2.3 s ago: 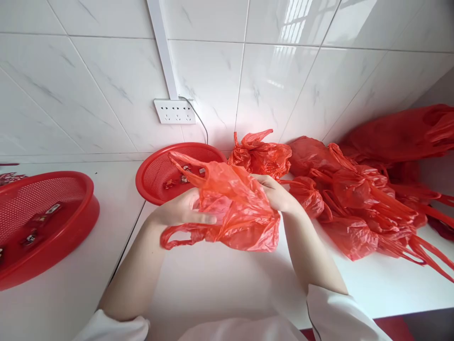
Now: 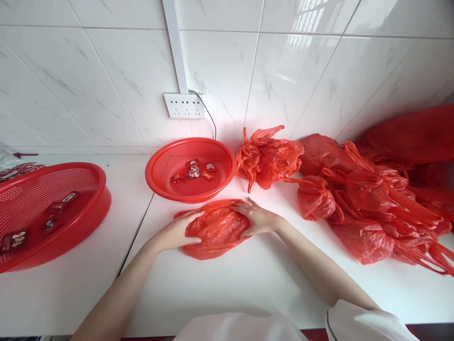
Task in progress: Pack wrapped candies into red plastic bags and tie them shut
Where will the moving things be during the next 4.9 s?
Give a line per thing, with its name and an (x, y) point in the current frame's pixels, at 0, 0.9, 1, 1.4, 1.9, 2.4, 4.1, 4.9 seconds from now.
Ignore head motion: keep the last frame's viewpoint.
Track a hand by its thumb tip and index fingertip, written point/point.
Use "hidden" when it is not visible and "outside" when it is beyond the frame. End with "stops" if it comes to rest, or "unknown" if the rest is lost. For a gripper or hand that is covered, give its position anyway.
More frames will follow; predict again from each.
red plastic bag: (216, 229) (214, 240) stops
red plastic colander: (191, 169) (186, 154) (189, 155) (199, 155) (200, 156) (197, 158) (211, 162) (201, 159)
dark red wrapped candy: hidden (214, 182) (214, 182) (205, 198) (218, 242) stops
left hand: (201, 239)/(205, 212) (189, 207)/(193, 198) (191, 208)/(194, 198) (196, 211)/(199, 202) (196, 211)/(199, 204) (195, 210)/(197, 197) (202, 217)/(206, 213) (199, 213)/(201, 202)
right hand: (240, 237)/(230, 208) (230, 192)/(222, 188) (229, 193)/(222, 190) (211, 221)/(203, 206) (221, 201)/(214, 194) (219, 204)/(218, 199) (207, 223)/(200, 209) (217, 198)/(214, 196)

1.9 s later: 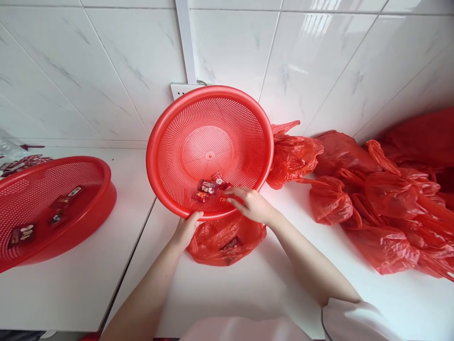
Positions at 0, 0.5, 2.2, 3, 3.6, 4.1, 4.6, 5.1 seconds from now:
red plastic colander: (210, 152) (207, 154) (221, 159) (211, 156) (211, 155) (214, 155) (198, 149) (188, 141)
red and white wrapped candy: hidden hidden (214, 191) (214, 191) (220, 204) (220, 255) stops
red wrapped candy with round label: hidden hidden (223, 189) (223, 189) (223, 189) (224, 188) (224, 216) (225, 241)
left hand: (204, 210)/(206, 202) (203, 210)/(205, 196) (210, 217)/(213, 213) (207, 213)/(209, 201) (204, 211)/(207, 204) (206, 214)/(208, 207) (199, 208)/(205, 204) (180, 206)/(191, 196)
right hand: (230, 201)/(223, 193) (228, 204)/(227, 199) (215, 224)/(208, 208) (227, 198)/(223, 195) (223, 209)/(217, 196) (221, 211)/(220, 191) (226, 211)/(225, 211) (239, 194)/(240, 182)

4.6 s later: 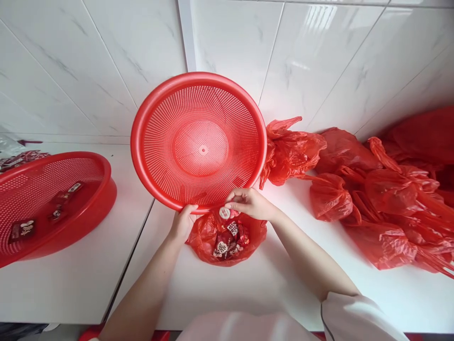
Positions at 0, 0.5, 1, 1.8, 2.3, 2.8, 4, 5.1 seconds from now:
red plastic bag: (227, 239) (227, 239) (227, 239) (227, 239) (227, 239) (227, 239) (248, 232) (277, 233)
red plastic colander: (200, 144) (191, 136) (248, 93) (133, 194) outside (36, 216) (23, 213) (23, 213)
red plastic colander: (51, 204) (51, 204) (2, 220) hidden hidden hidden (200, 162) (200, 162)
red wrapped candy with round label: (226, 212) (226, 236) (226, 236) hidden hidden hidden hidden hidden
left hand: (200, 204)/(206, 200) (182, 202)/(193, 192) (107, 211)/(65, 218) unknown
right hand: (227, 207)/(226, 207) (240, 190)/(242, 178) (286, 165)/(298, 154) (254, 207)/(258, 188) (132, 253)/(129, 236) (100, 233)/(100, 201) (325, 167)/(313, 165) (286, 157)/(280, 155)

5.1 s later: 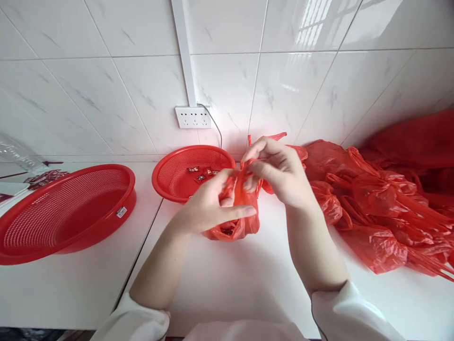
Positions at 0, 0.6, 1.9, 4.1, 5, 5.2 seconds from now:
red plastic bag: (236, 210) (226, 219) (232, 206) (435, 193) (425, 189) (425, 189)
red plastic bag: hidden hidden hidden (263, 165) (265, 171) (269, 172)
left hand: (247, 199)/(244, 178) (228, 180)/(238, 188) (204, 186)/(218, 180) (216, 189)/(216, 189) (218, 193)/(221, 196) (221, 194)/(223, 198)
right hand: (251, 165)/(247, 164) (253, 196)/(253, 194) (252, 176)/(256, 189) (392, 162)/(402, 155) (270, 161)/(271, 156) (278, 159)/(278, 155)

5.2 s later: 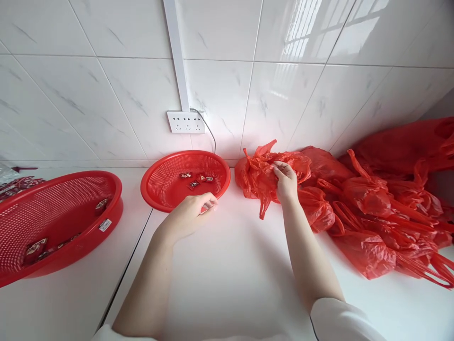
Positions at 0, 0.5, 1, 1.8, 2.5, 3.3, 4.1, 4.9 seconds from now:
red plastic bag: (265, 180) (276, 175) (242, 191) (221, 214) (207, 218) (225, 228) (220, 247) (219, 235)
left hand: (217, 206)/(219, 209) (217, 206)/(219, 209) (222, 187)/(224, 185) (209, 196)/(214, 181) (167, 207)/(164, 190) (201, 237)/(207, 220) (206, 250)/(214, 244) (205, 254)/(210, 219)
right hand: (274, 167)/(274, 162) (292, 166)/(278, 165) (256, 191)/(251, 192) (233, 238)/(214, 223) (260, 215)/(265, 221) (266, 220)/(260, 218) (242, 239)/(232, 233) (240, 245)/(229, 217)

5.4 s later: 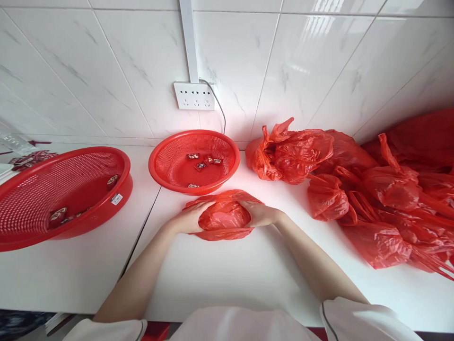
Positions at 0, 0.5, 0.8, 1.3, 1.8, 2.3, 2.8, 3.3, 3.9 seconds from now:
red plastic colander: (194, 162) (194, 162) (194, 162) (194, 162) (194, 155) (220, 155) (215, 150) stops
red plastic bag: (224, 215) (223, 223) (223, 218) (221, 224) (222, 230) stops
red wrapped candy with white label: hidden hidden hidden (217, 161) (217, 161) (226, 174) (235, 186) (231, 188) (226, 190)
left hand: (211, 231)/(217, 201) (214, 213)/(219, 201) (222, 232)/(220, 202) (200, 189)/(209, 192) (203, 197)/(204, 196) (209, 206)/(215, 201) (208, 204)/(213, 198) stops
right hand: (243, 230)/(234, 199) (234, 211)/(227, 209) (235, 224)/(231, 198) (234, 225)/(232, 196) (227, 187)/(221, 184) (232, 184)/(226, 183) (240, 189)/(231, 183) (223, 208)/(225, 180) (233, 188)/(224, 181)

